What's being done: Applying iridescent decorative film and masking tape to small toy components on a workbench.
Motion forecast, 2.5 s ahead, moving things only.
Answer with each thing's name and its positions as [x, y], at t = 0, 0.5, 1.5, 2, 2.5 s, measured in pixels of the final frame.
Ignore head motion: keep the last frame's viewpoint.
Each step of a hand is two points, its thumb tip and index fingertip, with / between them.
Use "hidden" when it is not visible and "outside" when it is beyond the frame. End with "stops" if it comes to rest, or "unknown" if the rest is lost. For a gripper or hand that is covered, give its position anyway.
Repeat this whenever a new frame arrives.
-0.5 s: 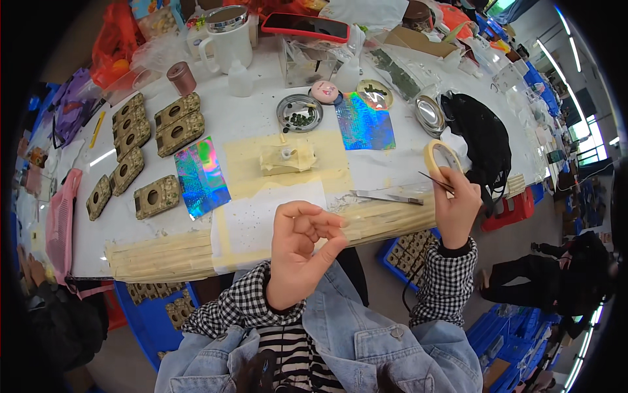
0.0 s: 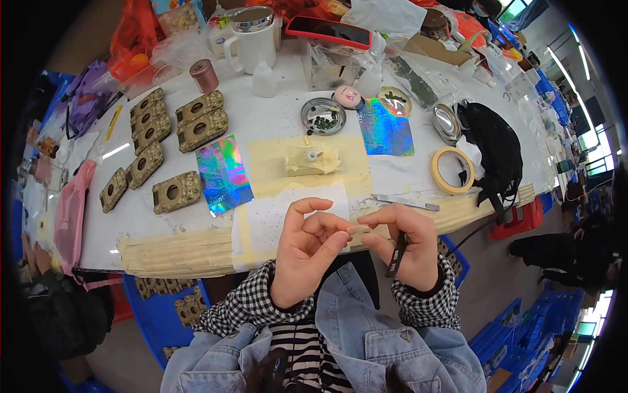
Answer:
black tweezers: [396, 255] [358, 297] [357, 272] [349, 273] [250, 237]
small piece of masking tape: [358, 231] [329, 245] [314, 247] [227, 225] [170, 207]
left hand: [341, 237]/[327, 202] [304, 240]/[292, 199] [301, 256]/[269, 189] [186, 217]/[169, 196] [163, 218]/[159, 200]
right hand: [364, 240]/[366, 222] [348, 258]/[341, 248] [309, 257]/[300, 236] [315, 238]/[309, 224] [254, 208]/[255, 203]

